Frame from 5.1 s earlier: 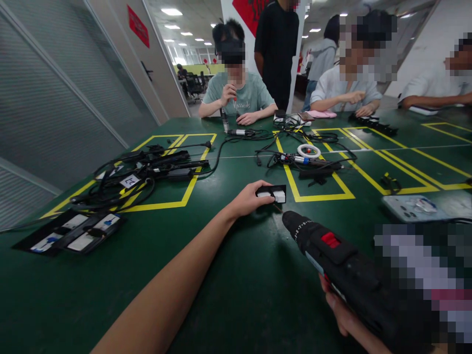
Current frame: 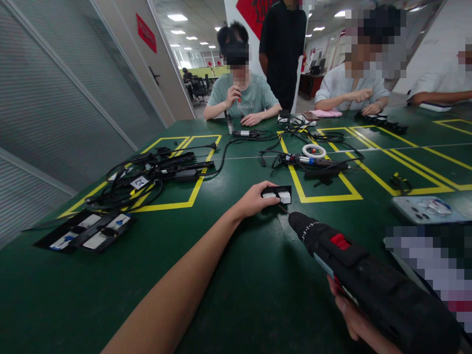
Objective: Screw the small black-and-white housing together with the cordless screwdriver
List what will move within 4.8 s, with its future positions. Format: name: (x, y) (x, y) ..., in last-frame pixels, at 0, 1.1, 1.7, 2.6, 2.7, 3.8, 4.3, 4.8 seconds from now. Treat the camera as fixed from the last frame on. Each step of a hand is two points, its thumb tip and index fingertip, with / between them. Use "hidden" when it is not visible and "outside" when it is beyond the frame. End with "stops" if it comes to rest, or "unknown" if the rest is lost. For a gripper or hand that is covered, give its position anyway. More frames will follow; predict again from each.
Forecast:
right hand: (354, 298)/(340, 279) (348, 289)/(333, 284) (348, 288)/(335, 283) unknown

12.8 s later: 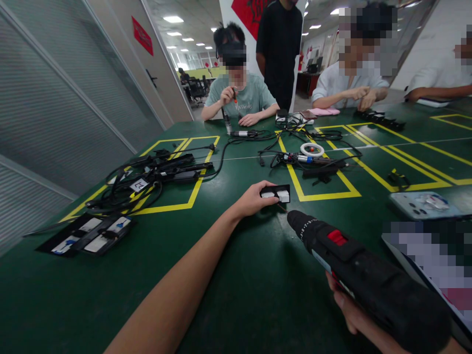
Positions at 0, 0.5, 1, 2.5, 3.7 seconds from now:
right hand: (344, 283)/(331, 273) (340, 282)/(329, 273) (343, 271)/(327, 254) (341, 285)/(331, 282) (344, 286)/(329, 286)

